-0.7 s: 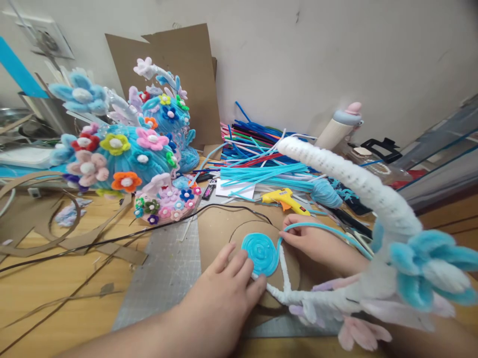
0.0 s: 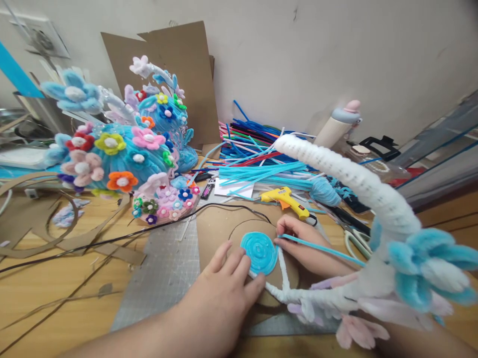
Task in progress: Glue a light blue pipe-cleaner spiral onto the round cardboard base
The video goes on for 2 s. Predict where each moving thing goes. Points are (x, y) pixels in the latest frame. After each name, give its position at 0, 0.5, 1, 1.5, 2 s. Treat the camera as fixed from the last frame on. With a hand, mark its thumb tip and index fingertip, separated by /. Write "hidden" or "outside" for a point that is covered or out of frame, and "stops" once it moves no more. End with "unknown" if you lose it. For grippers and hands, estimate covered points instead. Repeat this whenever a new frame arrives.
light blue pipe cleaner: (317, 248) (311, 225) (299, 207) (299, 226) (298, 235)
right hand: (277, 239)/(281, 237) (269, 226)/(278, 232) (259, 225)/(272, 236) (255, 228)/(257, 232) (256, 228)/(255, 230)

